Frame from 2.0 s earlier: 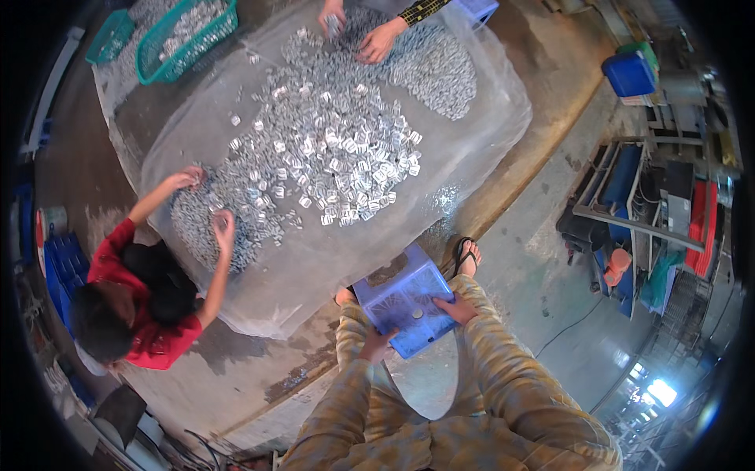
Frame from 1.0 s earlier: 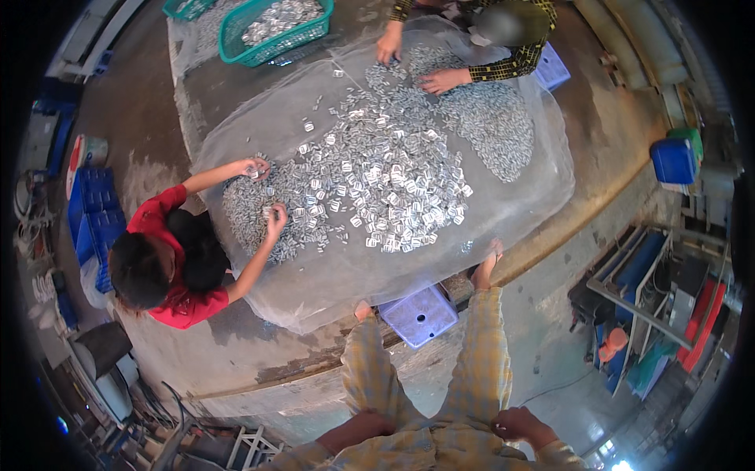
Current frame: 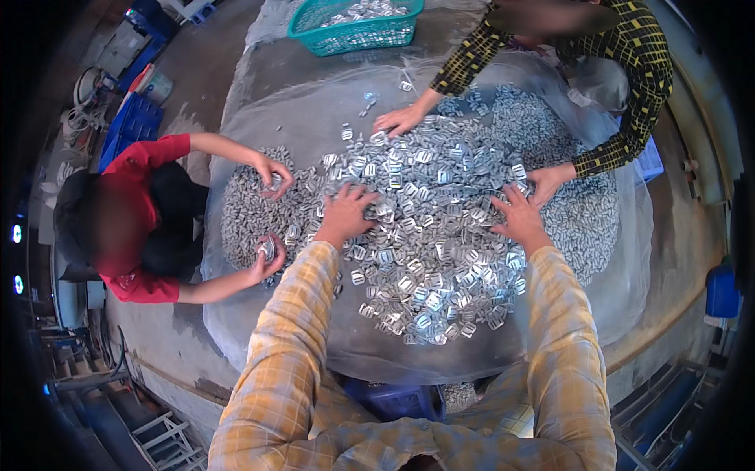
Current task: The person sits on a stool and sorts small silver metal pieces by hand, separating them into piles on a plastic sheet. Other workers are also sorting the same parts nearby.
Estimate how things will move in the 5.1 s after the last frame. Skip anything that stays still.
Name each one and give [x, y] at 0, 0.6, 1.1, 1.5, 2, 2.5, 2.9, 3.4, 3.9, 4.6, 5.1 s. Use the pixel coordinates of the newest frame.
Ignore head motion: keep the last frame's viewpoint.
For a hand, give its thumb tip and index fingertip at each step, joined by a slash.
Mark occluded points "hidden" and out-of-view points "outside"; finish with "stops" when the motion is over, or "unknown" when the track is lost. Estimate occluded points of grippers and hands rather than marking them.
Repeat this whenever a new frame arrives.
pile of silver buckles and gray pellets: [427, 230] [388, 251] [391, 276] stops
handful of silver buckles: hidden hidden [405, 283] [378, 291] [377, 290] [375, 295] [374, 300] [372, 306] [394, 290] hidden hidden
left hand: [373, 226]/[375, 196] [353, 291]/[351, 258] [406, 292]/[405, 279] [393, 302]/[387, 292] [388, 295]/[385, 287] [377, 318]/[373, 304] [388, 325]/[394, 302] [372, 290]/[379, 289] [378, 279]/[390, 272] [244, 13]/[290, 17] [396, 304]/[388, 298]
right hand: [496, 231]/[493, 200] [456, 286]/[459, 262] [447, 289]/[456, 284] [433, 310]/[436, 303] [432, 295]/[439, 295] [423, 310]/[420, 299] [413, 312]/[424, 308] [404, 316]/[407, 304] [395, 296]/[398, 281] [469, 274]/[476, 268] [427, 311]/[435, 300]

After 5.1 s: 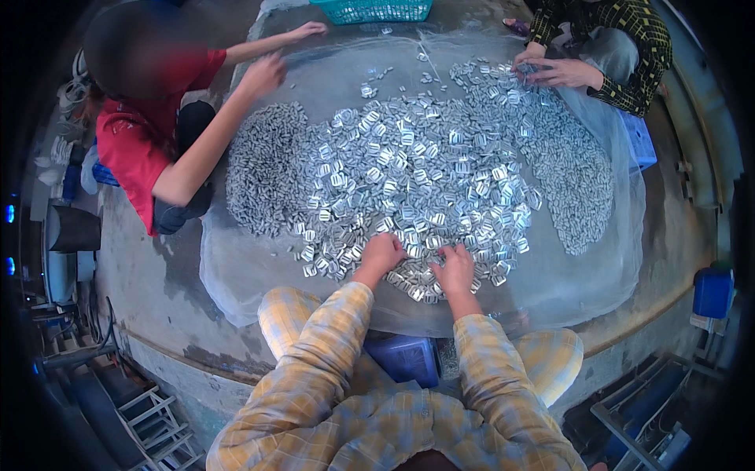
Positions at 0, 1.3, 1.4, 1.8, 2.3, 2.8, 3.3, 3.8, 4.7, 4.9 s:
handful of silver buckles: hidden hidden hidden [448, 292] [464, 289] [482, 285] [488, 281] [490, 275] [391, 57] hidden
left hand: [404, 256]/[396, 251] [418, 295]/[415, 281] [412, 292]/[411, 277] [434, 295]/[438, 278] [417, 292]/[414, 274] [427, 298]/[427, 285] [446, 299]/[452, 280] [441, 291]/[443, 280] [352, 48]/[379, 46] outside
right hand: [434, 265]/[442, 254] [454, 271]/[461, 262] [463, 261]/[472, 258] [447, 298]/[451, 282] [448, 290]/[451, 270] [494, 270]/[482, 263] [505, 266]/[496, 262] [504, 264]/[497, 261] [492, 259]/[498, 253] [496, 264]/[503, 259]

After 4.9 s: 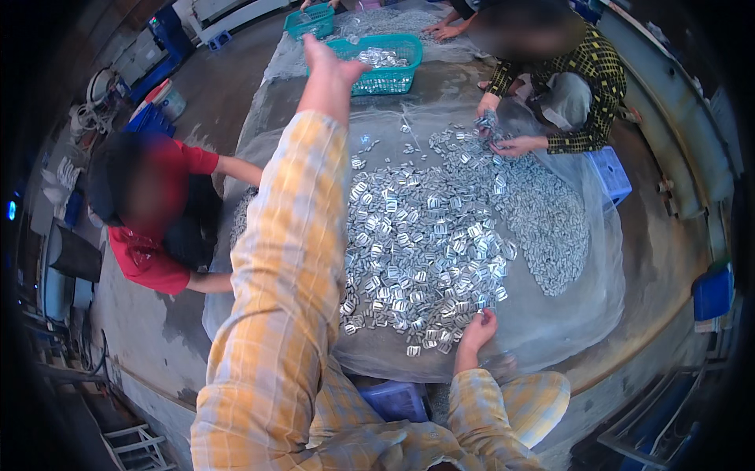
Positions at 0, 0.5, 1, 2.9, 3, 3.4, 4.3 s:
handful of silver buckles: hidden hidden hidden [478, 330] [479, 331] [479, 319] [403, 308]
left hand: [311, 34]/[335, 45] [369, 269]/[369, 267] [416, 348]/[415, 338] [436, 340]/[434, 327] [434, 340]/[432, 328] [408, 300]/[402, 294] [399, 299]/[409, 299]
right hand: [478, 314]/[485, 309] [481, 329]/[484, 333] [448, 338]/[461, 332] [472, 333]/[479, 332] [477, 332]/[484, 330] [472, 317]/[486, 317] [393, 315]/[405, 310]

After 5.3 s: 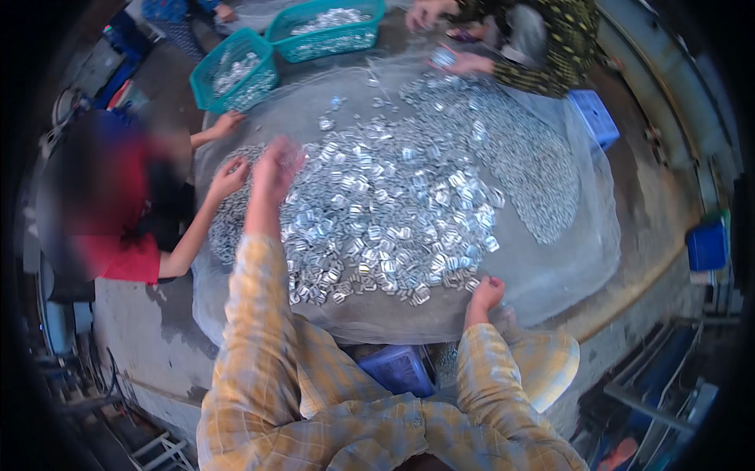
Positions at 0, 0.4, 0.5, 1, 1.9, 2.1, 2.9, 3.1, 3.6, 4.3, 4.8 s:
handful of silver buckles: hidden hidden hidden hidden hidden [429, 274] [441, 281] [445, 283] [421, 278] [384, 270] [332, 227]
left hand: [284, 143]/[291, 139] [426, 266]/[423, 256] [420, 269]/[420, 257] [415, 280]/[424, 261] [399, 295]/[392, 263] [398, 285]/[392, 270] [408, 279]/[395, 260] [398, 269]/[391, 260] [393, 302]/[382, 280] [364, 257]/[385, 249] [307, 221]/[319, 211]
right hand: [483, 275]/[490, 279] [466, 280]/[480, 278] [471, 279]/[481, 277] [432, 272]/[446, 264] [411, 284]/[423, 270] [419, 277]/[427, 269] [424, 263]/[428, 264] [437, 268]/[438, 268] [412, 291]/[419, 281] [402, 252]/[387, 240] [484, 255]/[477, 251]

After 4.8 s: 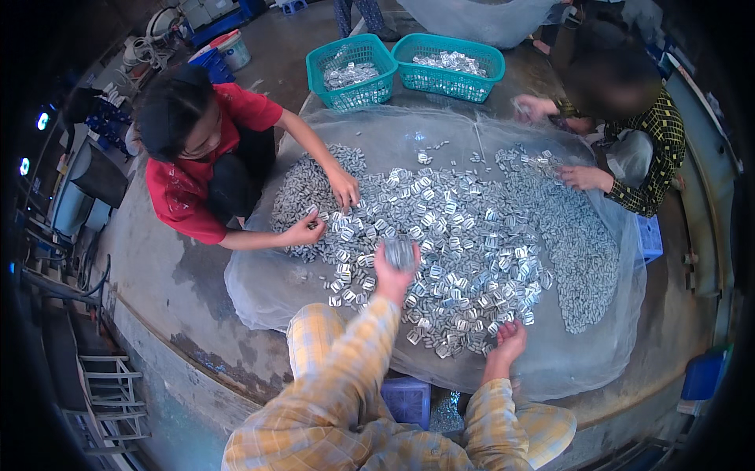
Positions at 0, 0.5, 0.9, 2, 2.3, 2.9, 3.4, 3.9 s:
handful of silver buckles: hidden hidden hidden [483, 344] [488, 343] [497, 341] [504, 339] [494, 337]
left hand: [378, 239]/[392, 234] [338, 115]/[354, 119] [413, 270]/[416, 269] [417, 333]/[418, 322] [449, 337]/[445, 329] [451, 327]/[448, 314] [450, 322]/[448, 315] [441, 303]/[434, 297]
right hand: [520, 323]/[514, 318] [510, 326]/[509, 323] [509, 336]/[509, 335] [499, 335]/[492, 329] [495, 340]/[499, 347] [486, 335]/[499, 333] [496, 334]/[503, 333] [483, 336]/[493, 335]

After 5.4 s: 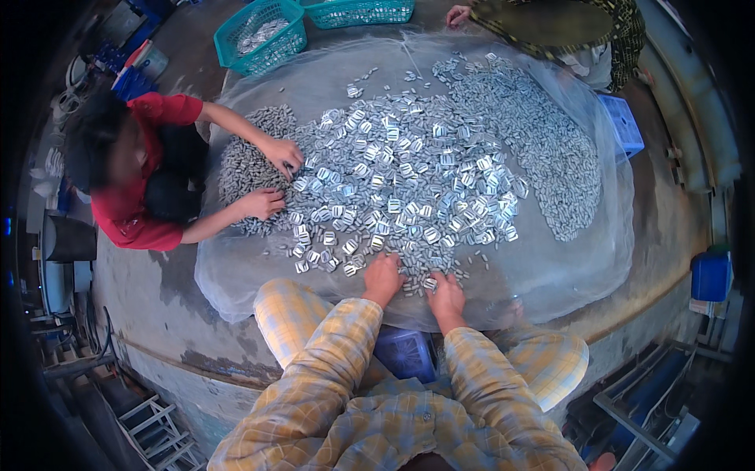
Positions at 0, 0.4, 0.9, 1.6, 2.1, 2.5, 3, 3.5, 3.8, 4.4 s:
handful of silver buckles: [432, 281] [420, 269] [400, 247] [372, 236] [213, 31] hidden hidden hidden hidden hidden
left hand: [403, 279]/[397, 266] [404, 268]/[396, 250] [389, 233]/[399, 221] [350, 228]/[365, 216] [182, 62]/[215, 57] [348, 239]/[338, 237] [352, 269]/[343, 260] [333, 257]/[320, 253] [320, 251]/[314, 250] [329, 240]/[317, 239]
right hand: [430, 292]/[435, 277] [434, 277]/[439, 270] [407, 241]/[405, 234] [467, 213]/[462, 211] [461, 208]/[461, 205] [427, 245]/[431, 236] [398, 264]/[396, 254] [389, 245]/[393, 236] [380, 244]/[385, 237] [389, 249]/[383, 239]

